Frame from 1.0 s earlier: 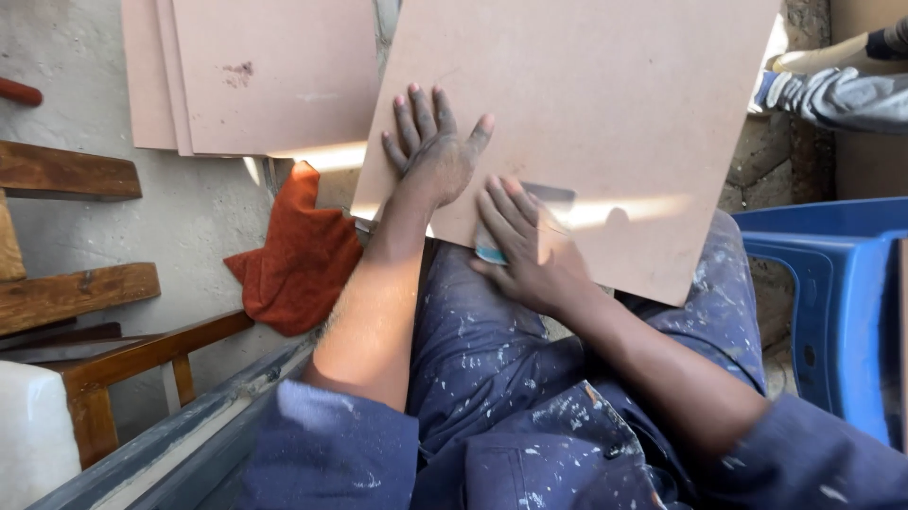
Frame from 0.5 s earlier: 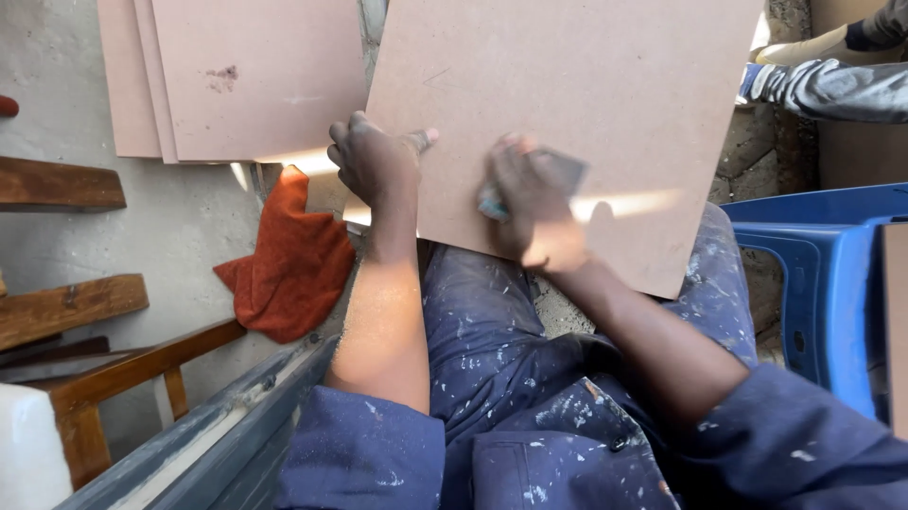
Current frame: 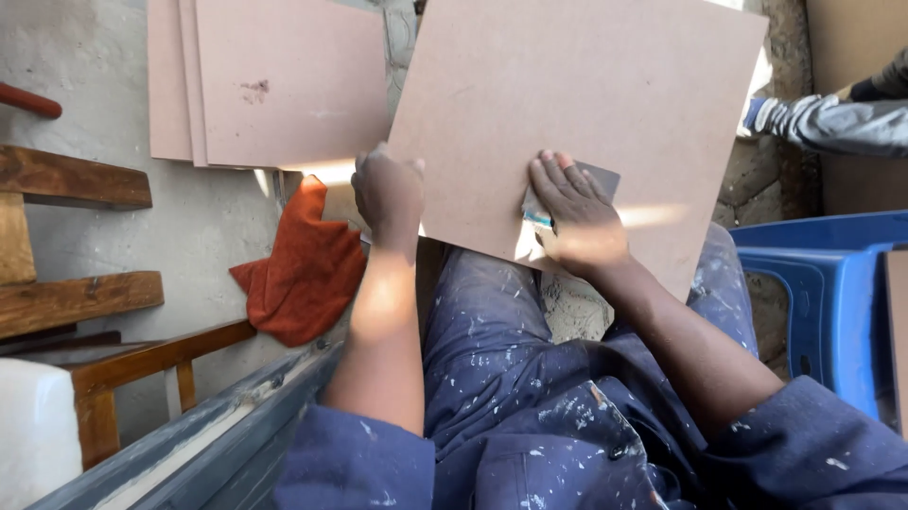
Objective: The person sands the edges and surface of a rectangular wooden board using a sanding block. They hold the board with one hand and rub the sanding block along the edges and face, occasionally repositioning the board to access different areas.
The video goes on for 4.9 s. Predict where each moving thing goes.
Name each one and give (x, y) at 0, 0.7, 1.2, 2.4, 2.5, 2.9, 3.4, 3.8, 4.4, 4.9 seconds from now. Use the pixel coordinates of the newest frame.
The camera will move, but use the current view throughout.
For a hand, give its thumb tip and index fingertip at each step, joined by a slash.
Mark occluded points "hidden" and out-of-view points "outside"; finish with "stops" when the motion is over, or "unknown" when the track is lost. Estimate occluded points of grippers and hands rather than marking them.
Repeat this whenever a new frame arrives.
rectangular light brown wooden board: (575, 120) (575, 131) (582, 132) (578, 110) (579, 112) (583, 100) (569, 101) (573, 106) (565, 76) (552, 87)
gray and teal sanding block: (570, 197) (620, 214) (434, 203) (662, 210) (655, 208) (654, 207) (652, 102) (652, 164) (622, 176) (632, 202)
left hand: (420, 165)/(387, 155) (497, 235)/(486, 189) (341, 153)/(368, 176) (661, 215)/(593, 183) (663, 208)/(593, 180) (626, 216)/(590, 183) (635, 88)/(602, 65) (613, 157)/(606, 130) (578, 182)/(558, 143) (597, 206)/(590, 167)
right hand: (536, 232)/(533, 166) (565, 240)/(594, 177) (406, 251)/(386, 187) (603, 219)/(651, 166) (606, 223)/(630, 168) (619, 215)/(636, 167) (607, 92)/(640, 51) (606, 164)/(637, 118) (573, 184)/(606, 133) (597, 211)/(588, 169)

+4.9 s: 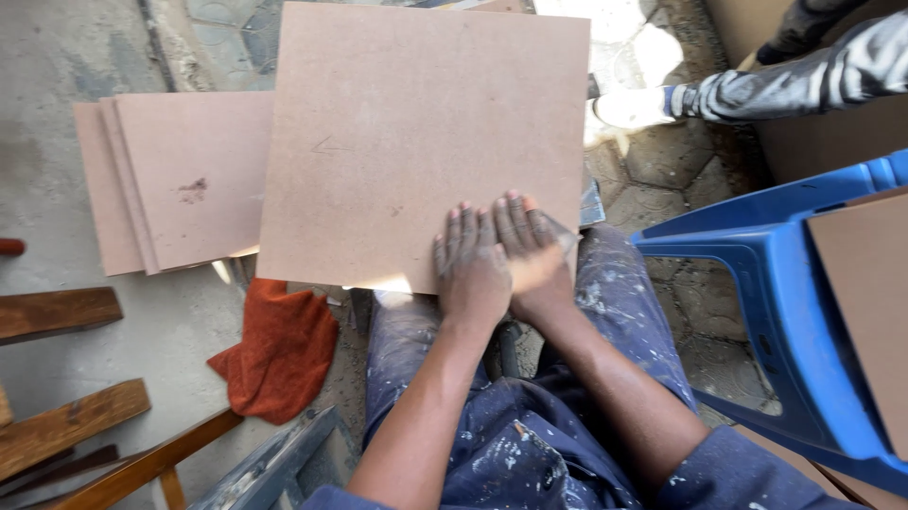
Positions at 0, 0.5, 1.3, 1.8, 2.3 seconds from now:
rectangular light brown wooden board: (426, 150) (441, 132) (442, 140) (445, 144) (448, 133)
gray and teal sanding block: (532, 238) (557, 140) (545, 212) (529, 160) (522, 193)
left hand: (498, 250)/(485, 213) (516, 150)/(508, 109) (517, 167)/(509, 190) (490, 120)/(481, 153) (471, 112)/(468, 152)
right hand: (501, 253)/(483, 215) (517, 151)/(517, 102) (495, 229)/(526, 169) (475, 168)/(510, 111) (473, 214)/(491, 155)

